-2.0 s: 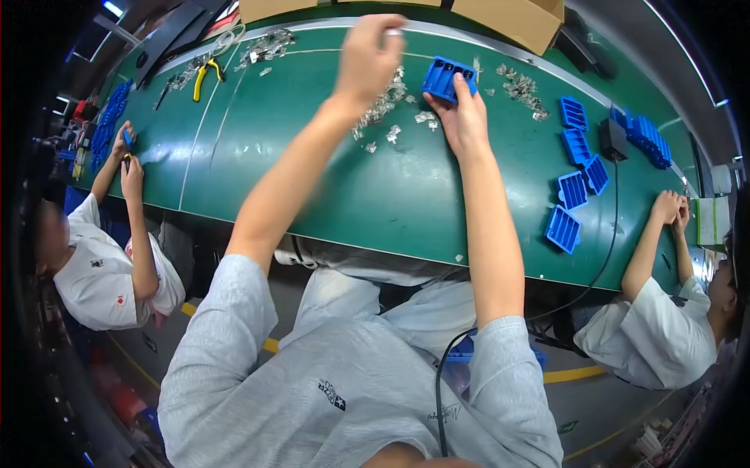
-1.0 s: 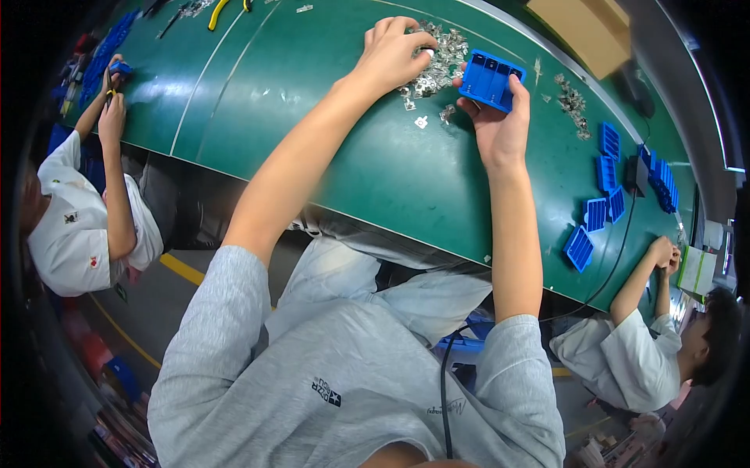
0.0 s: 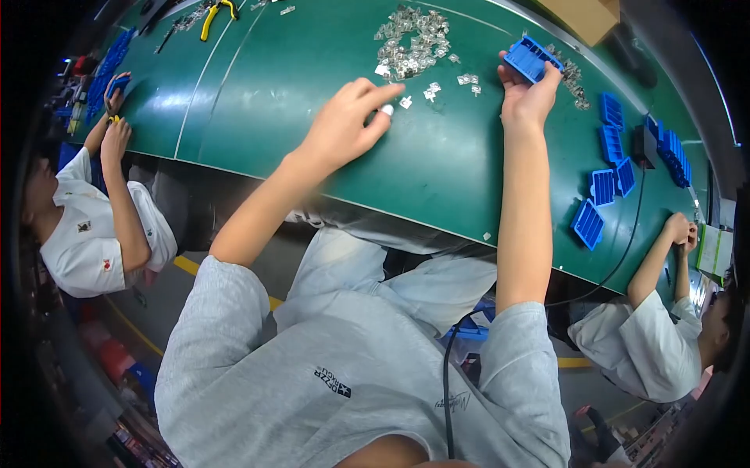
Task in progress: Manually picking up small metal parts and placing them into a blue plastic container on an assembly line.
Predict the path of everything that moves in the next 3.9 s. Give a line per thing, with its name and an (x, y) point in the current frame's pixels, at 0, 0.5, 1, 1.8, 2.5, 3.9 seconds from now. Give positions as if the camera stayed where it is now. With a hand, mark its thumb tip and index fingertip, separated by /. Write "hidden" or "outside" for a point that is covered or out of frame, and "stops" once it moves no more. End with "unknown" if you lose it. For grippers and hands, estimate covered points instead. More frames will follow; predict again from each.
blue plastic slotted container: (532, 61) (522, 52) (462, 55) (462, 53) (462, 53) (440, 57)
left hand: (385, 111)/(403, 93) (352, 208)/(371, 184) (372, 90)/(376, 83) (418, 49)/(432, 40) (418, 40)/(427, 32) (422, 33)/(438, 43)
right hand: (550, 65)/(530, 51) (540, 55)/(521, 44) (481, 46)/(444, 39) (482, 48)/(451, 46) (482, 47)/(450, 44) (445, 56)/(437, 45)

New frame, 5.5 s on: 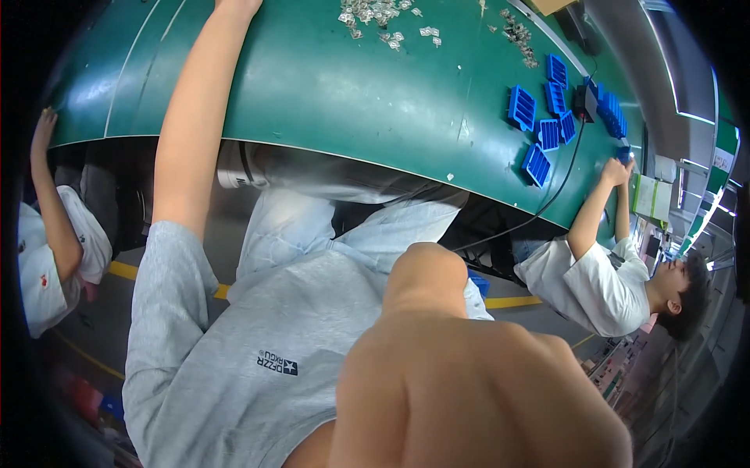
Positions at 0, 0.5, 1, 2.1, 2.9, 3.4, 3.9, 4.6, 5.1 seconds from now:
blue plastic slotted container: hidden hidden outside outside outside (165, 23) (135, 48) stops
blue plastic slotted container: (521, 108) (521, 108) (521, 108) (521, 108) (521, 108) (521, 108) (480, 89) (481, 27) (433, 10)
left hand: outside outside outside outside outside (169, 17)/(134, 36) outside (391, 39)/(398, 30) outside
right hand: (663, 139)/(679, 103) outside outside (425, 126)/(431, 113) (419, 120)/(425, 116) (465, 118)/(480, 106) (470, 99)/(482, 83) (501, 17)/(489, 18) outside

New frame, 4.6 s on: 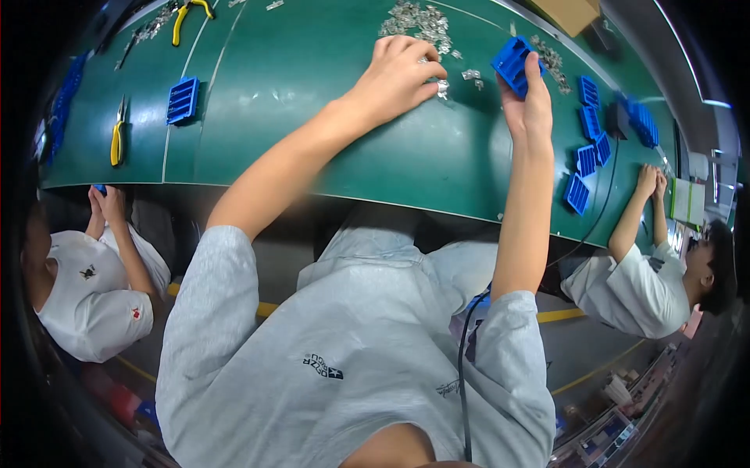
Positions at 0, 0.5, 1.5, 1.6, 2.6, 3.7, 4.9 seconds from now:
blue plastic slotted container: (516, 66) (471, 56) (453, 60) (453, 60) (428, 69) (439, 82) (433, 66)
left hand: (436, 87)/(441, 77) (420, 41)/(414, 34) (418, 40)/(421, 40) (418, 40)/(422, 40) (424, 48)/(429, 38) (432, 61)/(440, 49) (264, 0)/outside
right hand: (534, 55)/(522, 53) (484, 44)/(462, 40) (468, 45)/(450, 46) (468, 45)/(451, 46) (454, 56)/(416, 55) (456, 61)/(432, 68) (461, 51)/(425, 56)

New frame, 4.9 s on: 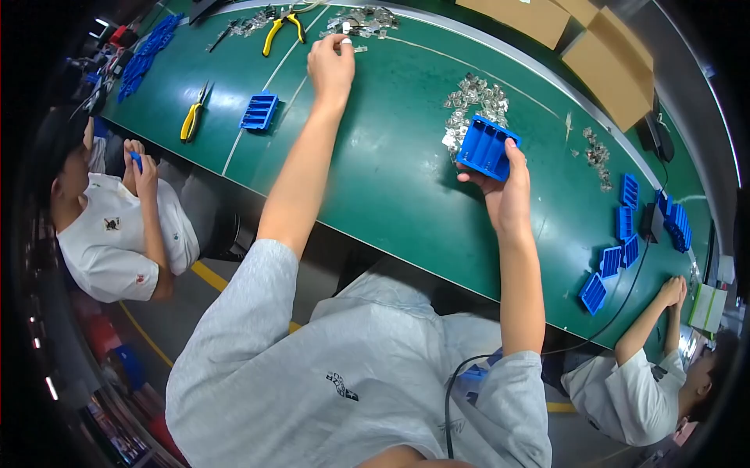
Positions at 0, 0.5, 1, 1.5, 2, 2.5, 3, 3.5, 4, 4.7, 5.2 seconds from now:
blue plastic slotted container: (487, 147) (497, 146) (506, 140) (513, 138) (487, 148) (485, 150) (484, 150) (479, 149) (480, 150) (494, 161) (567, 153)
small flat metal contact plate: (360, 49) (392, 64) (483, 123) (481, 120) (487, 121) hidden hidden hidden hidden hidden hidden
left hand: (355, 40)/(352, 37) (391, 61)/(390, 58) (470, 128)/(487, 110) (476, 124)/(478, 122) (478, 117)/(482, 110) (479, 128)/(485, 119) (477, 128)/(488, 122) (472, 128)/(487, 125) (473, 131)/(488, 124) (491, 142)/(488, 137) (441, 80)/(444, 73)
right hand: (514, 138)/(483, 135) (515, 138)/(488, 134) (529, 135)/(505, 125) (533, 135)/(509, 126) (505, 137)/(483, 136) (500, 139)/(481, 135) (497, 139)/(478, 139) (493, 139)/(475, 141) (494, 141)/(477, 142) (499, 141)/(495, 145) (591, 154)/(565, 139)

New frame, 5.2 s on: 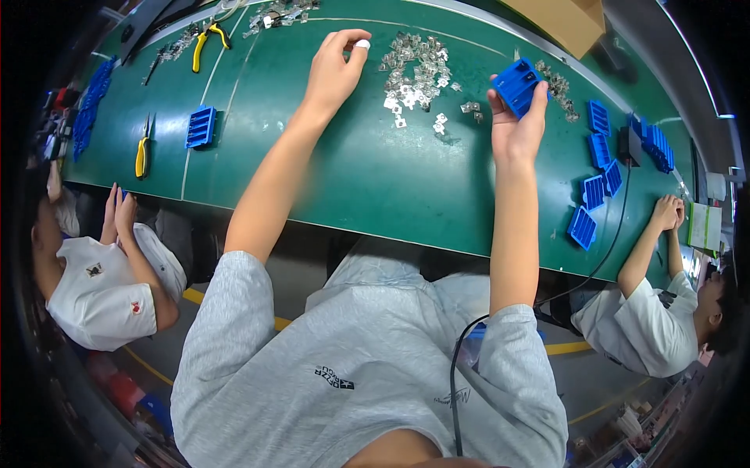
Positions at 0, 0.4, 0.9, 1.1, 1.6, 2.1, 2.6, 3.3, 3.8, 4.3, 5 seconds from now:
blue plastic slotted container: (519, 88) (476, 82) (457, 87) (449, 89) (447, 90) (477, 81) (566, 112) (539, 88) (519, 82) (504, 77) (448, 89)
small metal contact clip: hidden hidden hidden hidden hidden hidden hidden hidden (420, 178) (391, 227) (414, 88)
left hand: (368, 47)/(371, 40) (383, 58)/(382, 51) (386, 56)/(387, 49) (405, 68)/(408, 57) (416, 77)/(421, 69) (394, 67)/(399, 57) (518, 67)/(521, 61) (425, 114)/(434, 102) (401, 198)/(416, 176) (375, 239)/(387, 233) (398, 92)/(411, 79)
right hand: (545, 84)/(514, 75) (503, 73)/(477, 70) (472, 76)/(454, 74) (464, 78)/(445, 74) (463, 78)/(442, 74) (498, 74)/(477, 69) (580, 127)/(568, 107) (556, 95)/(538, 81) (536, 84)/(520, 74) (521, 75)/(507, 69) (470, 78)/(441, 73)

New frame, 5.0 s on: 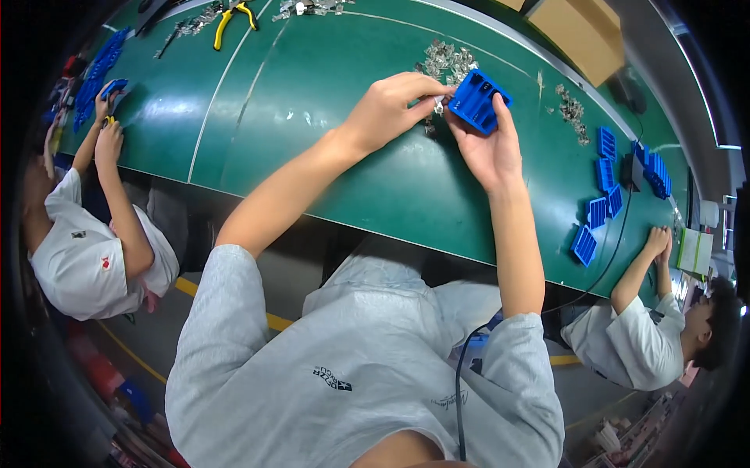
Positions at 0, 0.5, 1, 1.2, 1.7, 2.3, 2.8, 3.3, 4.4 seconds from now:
blue plastic slotted container: (479, 102) (481, 106) (468, 110) (463, 110) (457, 112) (457, 111) (457, 114) (453, 109) (460, 102)
small metal contact clip: (449, 96) (451, 97) (435, 70) (439, 81) hidden hidden hidden hidden hidden
left hand: (432, 98)/(448, 87) (440, 99)/(450, 87) (433, 76)/(436, 70) (432, 82)/(437, 72) (433, 89)/(435, 80) (437, 86)/(440, 80) (445, 90)/(455, 90) (442, 79)/(445, 89) (442, 74)/(449, 83)
right hand: (502, 95)/(473, 85) (503, 100)/(477, 90) (503, 100)/(468, 91) (486, 99)/(455, 98) (480, 101)/(448, 99) (472, 103)/(448, 96) (448, 122)/(462, 96) (467, 103)/(447, 92) (511, 104)/(446, 93)

